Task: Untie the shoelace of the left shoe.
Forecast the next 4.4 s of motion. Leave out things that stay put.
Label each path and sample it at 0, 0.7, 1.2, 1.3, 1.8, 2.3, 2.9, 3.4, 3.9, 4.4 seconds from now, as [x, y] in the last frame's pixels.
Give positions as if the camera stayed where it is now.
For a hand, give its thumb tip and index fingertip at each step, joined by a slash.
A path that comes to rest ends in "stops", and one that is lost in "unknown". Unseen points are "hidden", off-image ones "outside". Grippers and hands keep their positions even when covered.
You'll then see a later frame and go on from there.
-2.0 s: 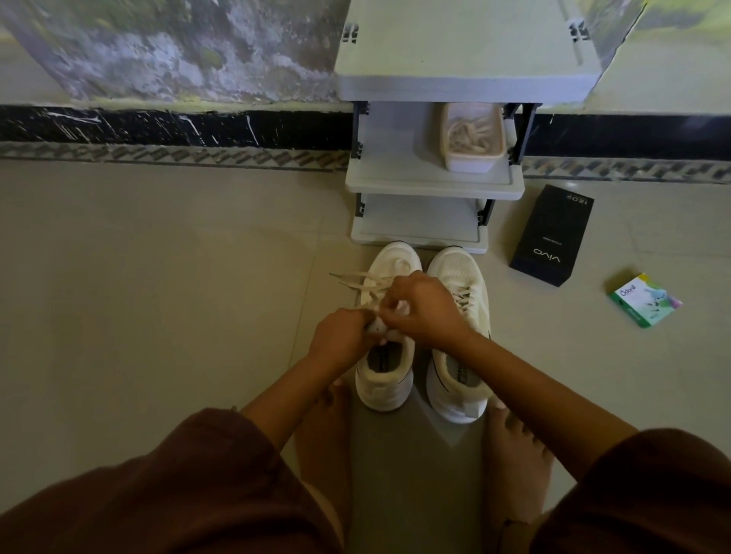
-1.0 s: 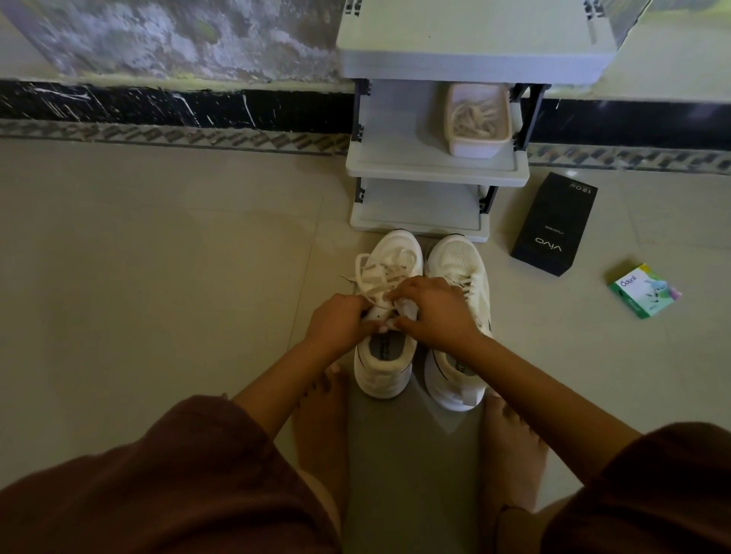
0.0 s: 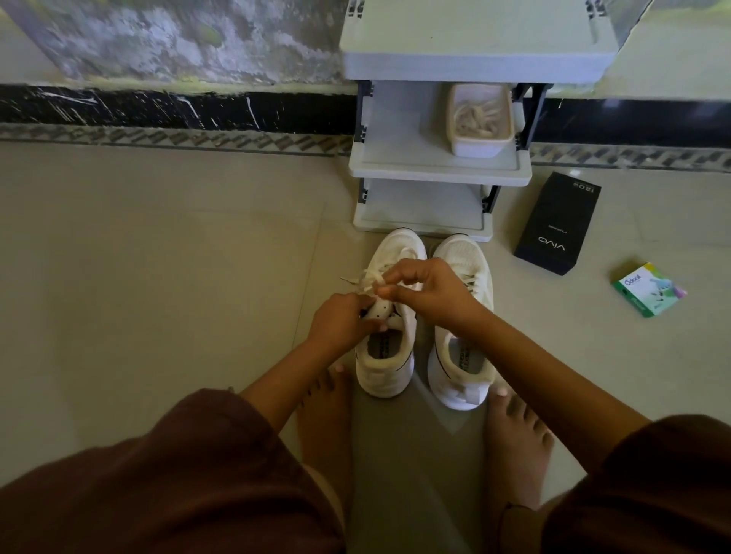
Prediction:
white shoelace: [376, 281] [375, 284] [380, 285] [381, 285] [387, 283] [386, 286] [391, 280] [393, 284] [404, 277] [413, 275]
left hand: [389, 323]/[377, 306] [392, 322]/[381, 307] [390, 322]/[375, 315] [388, 322]/[374, 312] [393, 321]/[381, 308] [393, 322]/[379, 311] [393, 322]/[373, 314] [366, 303]/[371, 310] [396, 292]/[393, 283] [403, 292]/[403, 302]
right hand: [378, 288]/[374, 286] [377, 293]/[374, 285] [386, 301]/[386, 296] [388, 300]/[387, 295] [395, 314]/[422, 316] [389, 314]/[392, 292] [405, 292]/[419, 241] [409, 306]/[406, 278] [392, 318]/[409, 280] [397, 321]/[415, 281]

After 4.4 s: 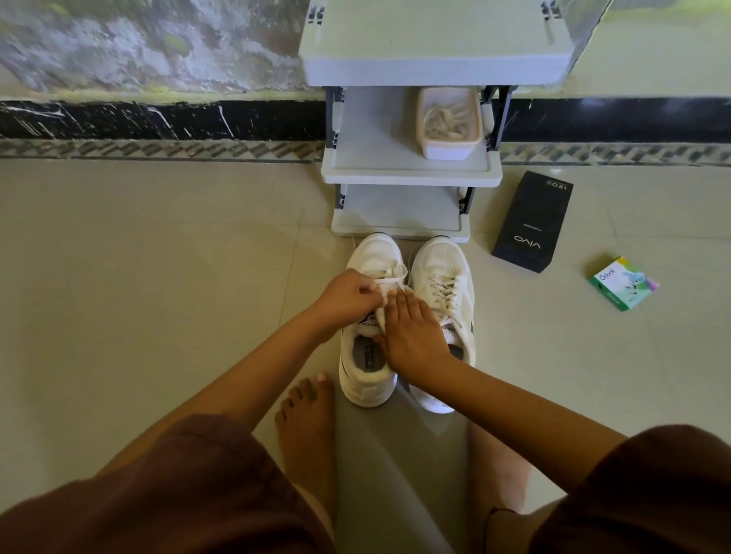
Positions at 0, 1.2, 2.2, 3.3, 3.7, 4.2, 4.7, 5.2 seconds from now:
left hand: [380, 297]/[379, 307] [387, 283]/[392, 283] [368, 299]/[369, 295] [371, 315]/[378, 294] [381, 286]/[386, 287] [370, 296]/[372, 297] [366, 311]/[368, 294] [370, 317]/[372, 292]

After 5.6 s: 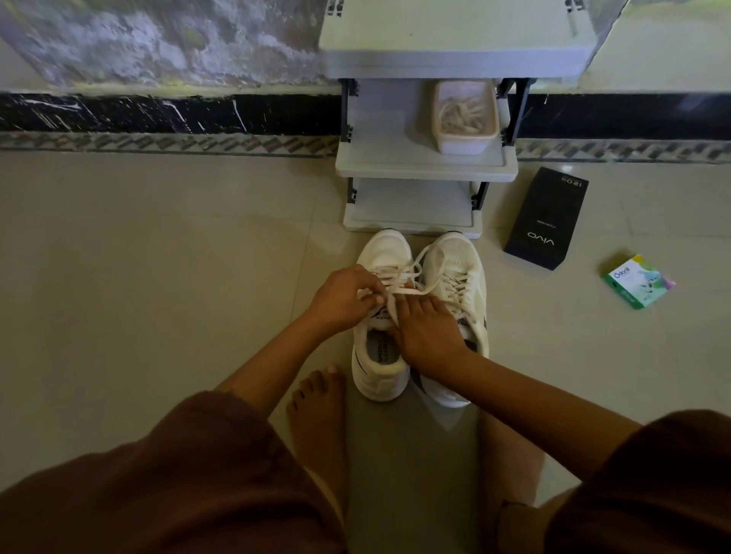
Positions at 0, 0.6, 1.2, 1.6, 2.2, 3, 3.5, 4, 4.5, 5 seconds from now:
white shoelace: [397, 280] [391, 283] [398, 280] [384, 278] [379, 281] [375, 282] stops
left hand: [381, 296]/[384, 293] [375, 303]/[377, 291] [386, 290]/[386, 287] [370, 304]/[370, 275] [386, 326]/[377, 293] [390, 327]/[375, 295] [391, 327]/[377, 303] [388, 326]/[375, 301] [389, 328]/[373, 298] [389, 328]/[379, 300]
right hand: [387, 322]/[398, 284] [385, 321]/[396, 283] [385, 320]/[395, 280] [386, 304]/[395, 282] [383, 288]/[383, 295] [383, 308]/[381, 288] [383, 298]/[384, 288] [375, 279]/[375, 284] [378, 304]/[379, 293] [384, 311]/[378, 292]

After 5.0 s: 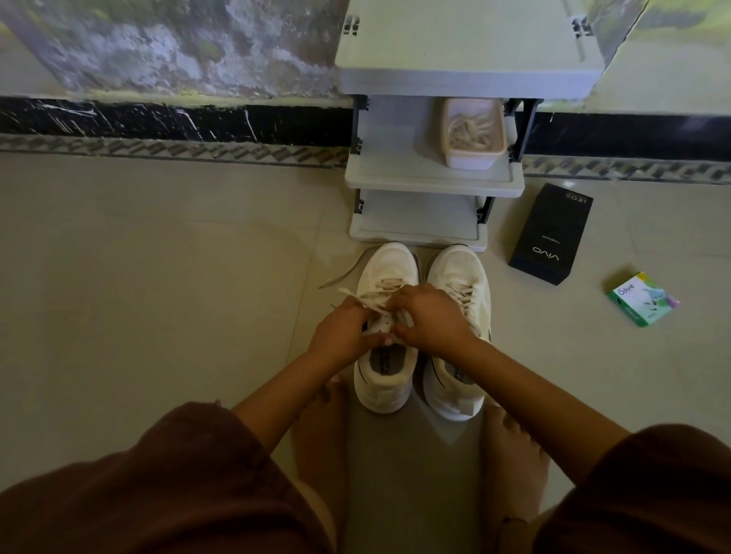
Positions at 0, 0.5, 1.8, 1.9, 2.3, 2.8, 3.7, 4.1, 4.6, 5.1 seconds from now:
white shoelace: [380, 297] [377, 293] [386, 297] [389, 295] [377, 284] [391, 292] [395, 284] [401, 288] stops
left hand: [394, 339]/[384, 310] [395, 339]/[384, 307] [397, 339]/[383, 311] [397, 338]/[384, 309] [398, 335]/[387, 307] [392, 331]/[381, 302] [394, 305]/[392, 285] [394, 297]/[393, 295] [393, 295]/[387, 296] [391, 301]/[387, 295]
right hand: [389, 322]/[384, 302] [388, 305]/[382, 286] [392, 318]/[385, 294] [390, 327]/[388, 310] [378, 278]/[377, 273] [398, 321]/[408, 264] [393, 335]/[403, 288] [393, 333]/[406, 294] stops

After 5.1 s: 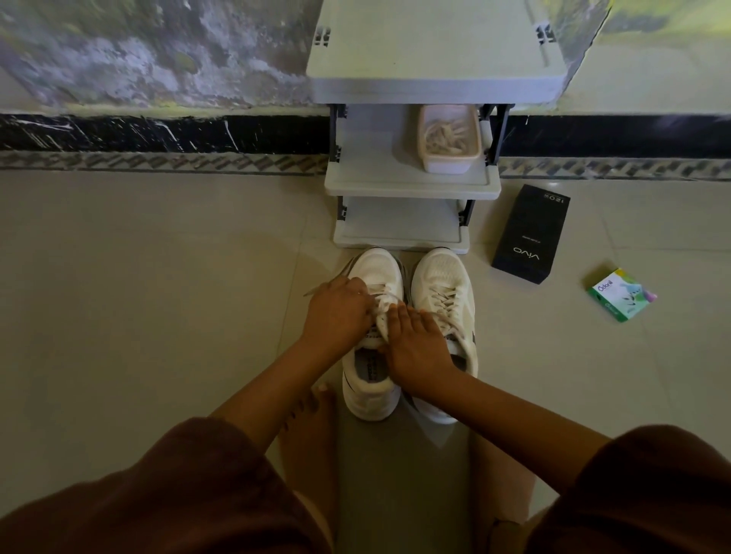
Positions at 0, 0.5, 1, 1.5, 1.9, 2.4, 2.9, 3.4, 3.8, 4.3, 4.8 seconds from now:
white shoelace: [382, 297] [385, 301] [387, 310] [385, 288] [392, 299] [390, 298] [388, 300] [391, 302] [389, 301] [390, 301] [385, 314]
left hand: [375, 307]/[371, 301] [373, 306]/[374, 300] [382, 316]/[386, 303] [388, 291]/[390, 281] [380, 301]/[381, 302] [372, 306]/[372, 308] [373, 314]/[371, 305] [378, 325]/[378, 307] [387, 296]/[386, 297] [381, 306]/[381, 307] [368, 325]/[349, 298]

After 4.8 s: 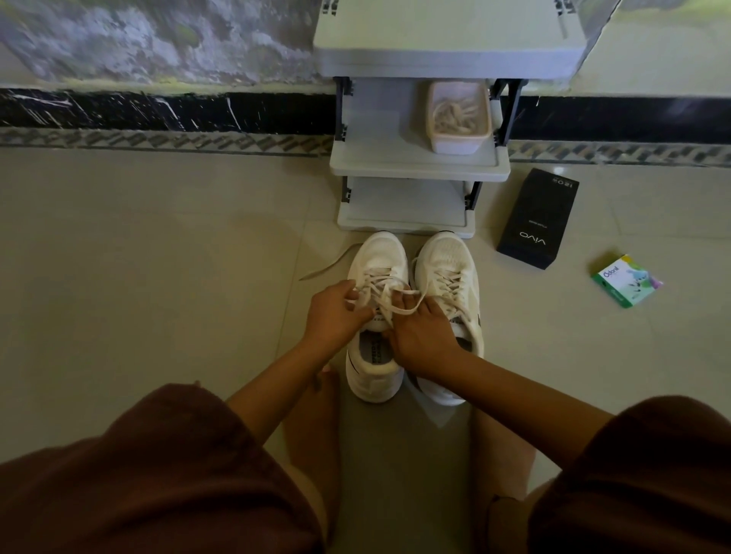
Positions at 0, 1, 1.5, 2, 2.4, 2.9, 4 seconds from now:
white shoelace: [389, 296] [387, 279] [378, 277] stops
left hand: [372, 306]/[353, 280] [378, 275]/[385, 277] [372, 311]/[373, 279] [383, 327]/[370, 285] [388, 327]/[369, 288] stops
right hand: [381, 326]/[395, 281] [380, 325]/[394, 282] [385, 305]/[389, 273] [371, 285]/[373, 289] [381, 290]/[384, 279] [387, 290]/[389, 284] [384, 308]/[387, 284]

